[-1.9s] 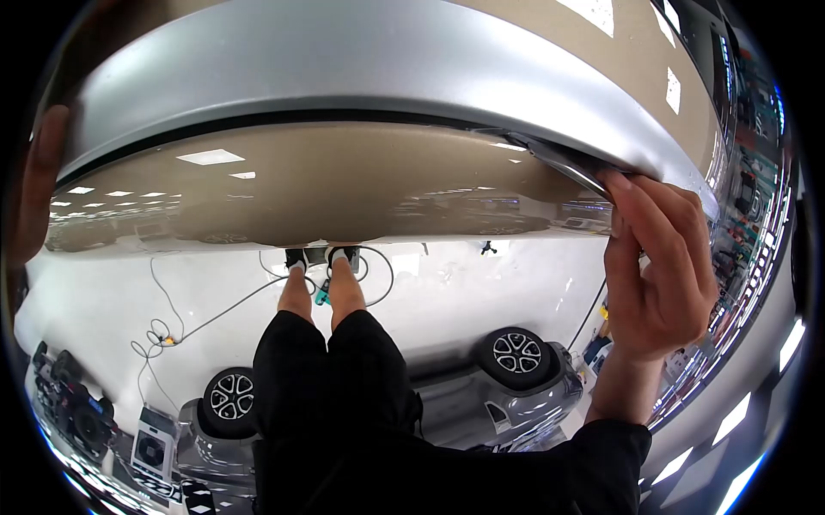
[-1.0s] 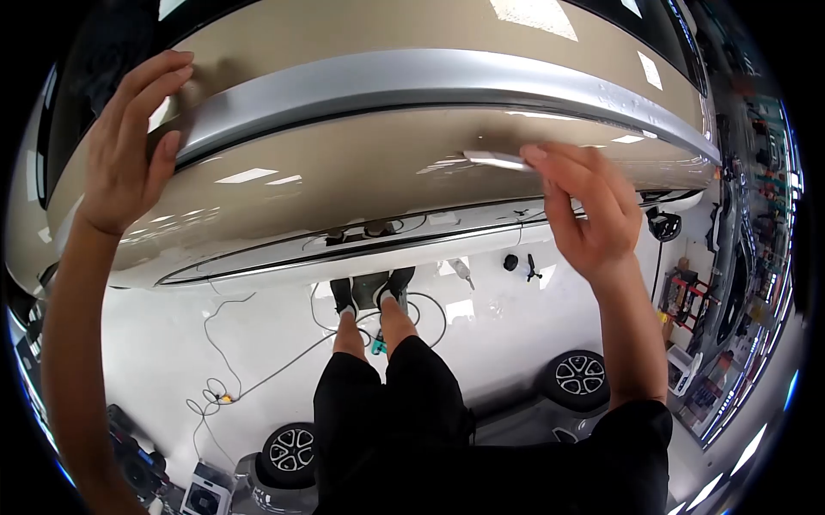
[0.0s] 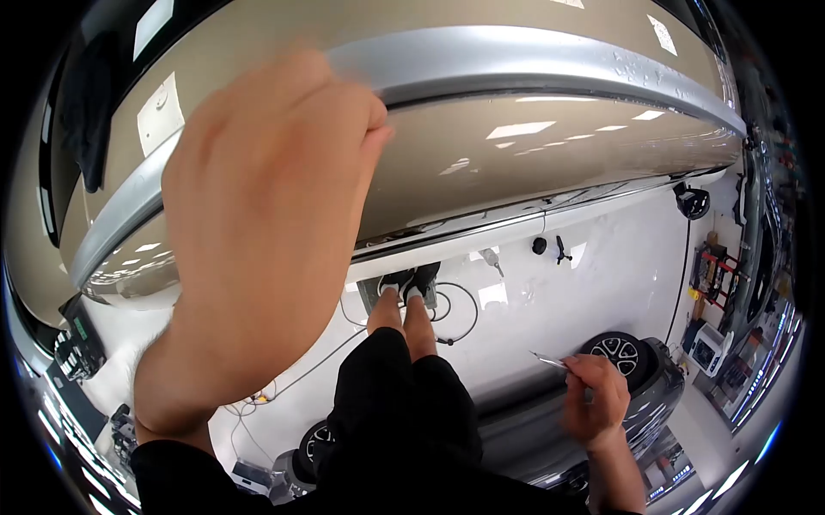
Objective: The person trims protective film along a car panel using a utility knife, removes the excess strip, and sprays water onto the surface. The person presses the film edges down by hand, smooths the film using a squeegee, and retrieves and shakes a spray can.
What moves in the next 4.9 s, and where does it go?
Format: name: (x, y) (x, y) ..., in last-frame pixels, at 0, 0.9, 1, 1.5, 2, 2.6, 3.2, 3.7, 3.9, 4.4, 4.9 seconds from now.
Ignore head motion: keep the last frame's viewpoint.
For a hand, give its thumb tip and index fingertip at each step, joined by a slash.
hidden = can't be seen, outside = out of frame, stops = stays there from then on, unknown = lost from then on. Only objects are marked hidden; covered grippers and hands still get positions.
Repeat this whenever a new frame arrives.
silver utility knife: (554, 362) (558, 224) (548, 178) (533, 159) (597, 131) (579, 117) (582, 110) (587, 106) (596, 109) (611, 106) (624, 108)
left hand: (357, 134)/(355, 124) (420, 20)/(440, 5) (420, 13)/outside (420, 18)/outside (426, 17)/outside (492, 1)/outside (485, 11)/outside (439, 26)/(462, 6) (437, 26)/(460, 6) (451, 29)/(476, 7) (437, 20)/outside
right hand: (574, 372)/(574, 363) (587, 227)/(598, 193) (577, 178)/(584, 131) (570, 162)/(566, 111) (602, 139)/(625, 109) (609, 115)/(604, 84) (614, 112)/(609, 82) (623, 109)/(616, 77) (632, 111)/(628, 82) (642, 109)/(638, 83) (652, 109)/(650, 88)

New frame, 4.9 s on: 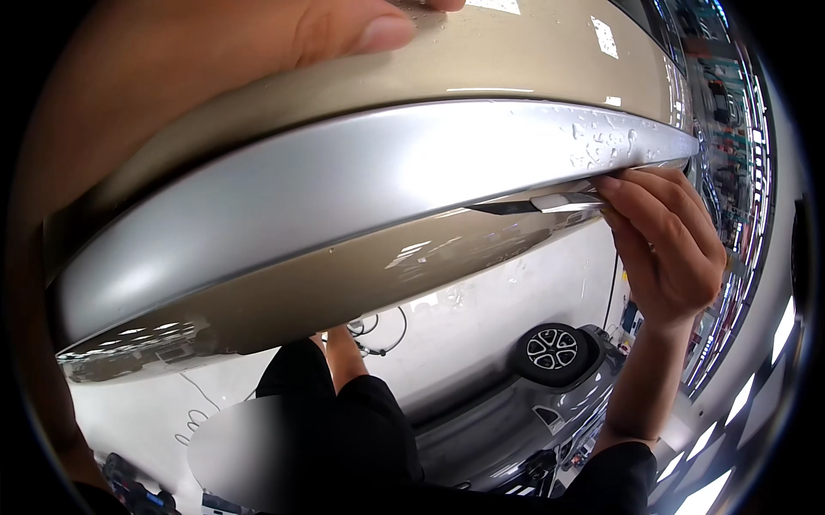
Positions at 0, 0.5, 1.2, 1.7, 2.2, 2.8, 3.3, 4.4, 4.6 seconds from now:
silver utility knife: (559, 203) (565, 216) (586, 210) (603, 203) (614, 200) (625, 206) (634, 213) (619, 319) (555, 390)
left hand: (263, 118)/(300, 68) (259, 127)/(296, 75) (258, 107)/(295, 56) (277, 120)/(319, 66) (282, 106)/(325, 53) (294, 108)/(341, 51) (289, 122)/(341, 56) (294, 145)/(336, 92) (426, 236)/(404, 119)
right hand: (600, 204)/(605, 180) (603, 217)/(611, 194) (618, 212)/(623, 190) (631, 207)/(636, 186) (638, 206)/(644, 187) (647, 214)/(652, 199) (653, 220)/(658, 207) (641, 312)/(651, 308) (563, 385)/(598, 368)

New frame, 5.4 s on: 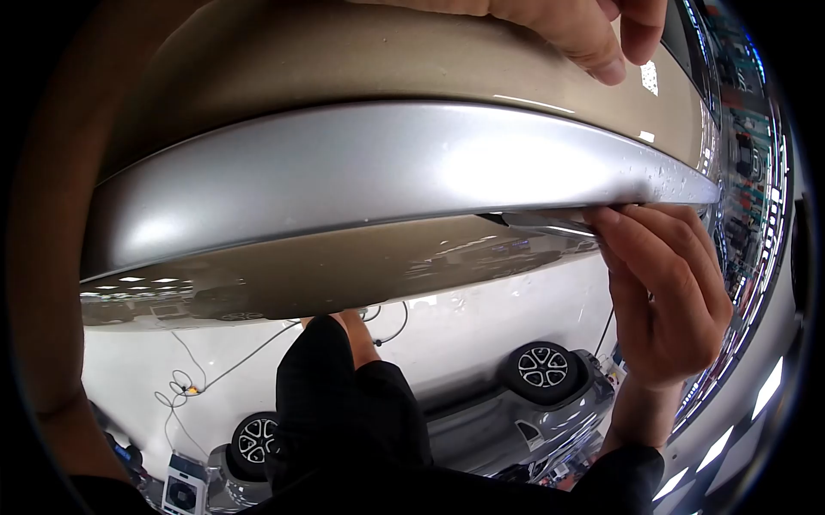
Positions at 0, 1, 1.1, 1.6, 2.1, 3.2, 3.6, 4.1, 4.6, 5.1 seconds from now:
silver utility knife: (548, 223) (534, 248) (531, 258) (526, 271) (560, 391) (505, 513) (526, 412) (494, 258) stops
left hand: (594, 130)/(566, 84) (610, 146)/(572, 106) (622, 198)/(589, 152) (342, 345)/(356, 351) (366, 382)/(404, 412) (341, 479)/outside (165, 318)/(190, 338) (157, 275)/(142, 208) (191, 297)/(185, 221) (206, 321)/(205, 281)
right hand: (598, 243)/(604, 212) (576, 247)/(591, 232) (571, 261)/(583, 255) (582, 284)/(589, 285) (579, 392)/(588, 404) (506, 514)/outside (556, 408)/(569, 433) (550, 284)/(540, 274) (566, 286)/(545, 257) (563, 284)/(540, 259)

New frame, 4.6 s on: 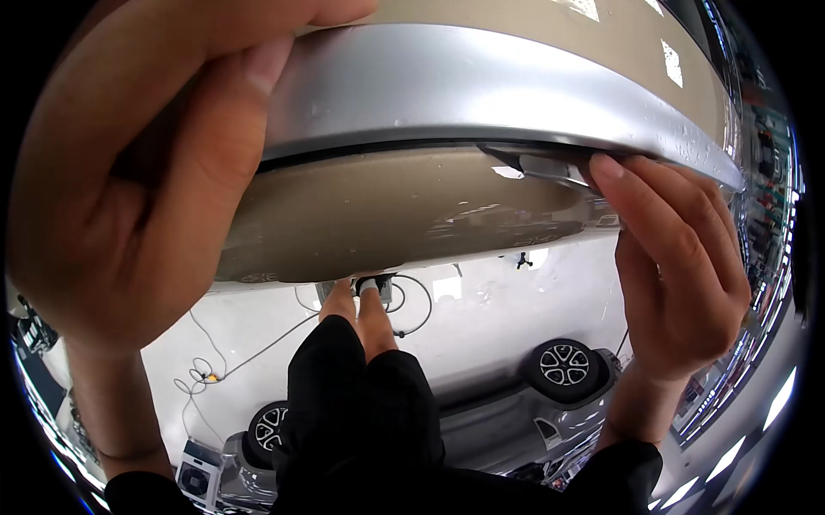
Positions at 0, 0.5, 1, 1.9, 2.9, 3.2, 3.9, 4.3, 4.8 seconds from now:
silver utility knife: (552, 170) (556, 171) (550, 170) (530, 450) outside outside outside (372, 513) (455, 478)
left hand: (243, 153)/(288, 29) (248, 207)/(288, 88) (285, 183)/(361, 143) (341, 512)/(268, 481) (114, 355)/(114, 343) (93, 386)/(65, 377) (47, 317)/(32, 307) (29, 274)/(28, 254) (31, 266)/(30, 249)
right hand: (623, 209)/(607, 160) (619, 209)/(602, 163) (608, 199)/(596, 166) (541, 456)/(545, 460) outside outside outside outside (454, 494)/(460, 478)

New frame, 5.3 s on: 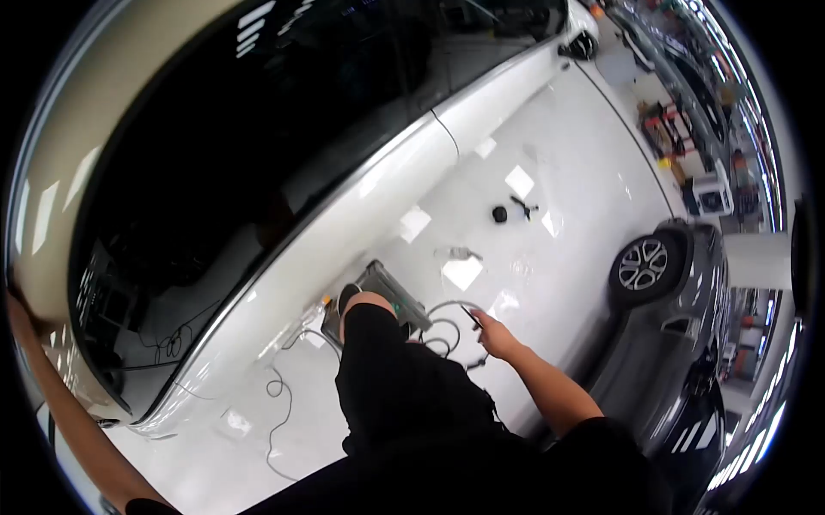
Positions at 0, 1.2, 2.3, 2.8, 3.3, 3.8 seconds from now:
silver utility knife: (470, 315) (539, 368) hidden hidden (592, 248) (635, 121)
gray plastic step stool: (382, 301) (382, 301) (459, 233) (479, 209) (478, 198) (478, 198)
clear trigger spray bottle: (460, 254) (460, 254) (514, 239) (532, 237) (555, 217) hidden
right hand: (483, 331)/(471, 310) (536, 380)/(538, 373) (519, 244)/(521, 247) (537, 254)/(540, 250) (596, 253)/(594, 251) (643, 131)/(638, 129)

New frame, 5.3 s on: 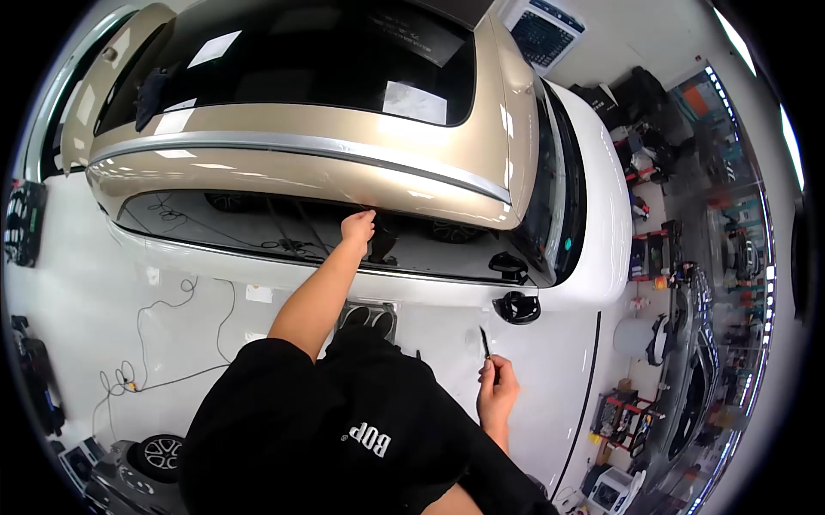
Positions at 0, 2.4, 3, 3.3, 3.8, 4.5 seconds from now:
silver utility knife: (486, 345) (334, 151) (331, 149) (330, 148) (332, 148) (338, 151)
left hand: (375, 211)/(373, 214) (290, 116)/(288, 109) (285, 144)/(286, 133) (282, 143)/(285, 131) (278, 143)/(282, 131) (273, 134)/(281, 122)
right hand: (488, 363)/(488, 361) (343, 152)/(335, 145) (340, 152)/(331, 144) (340, 152)/(329, 141) (341, 151)/(332, 144) (349, 153)/(340, 146)

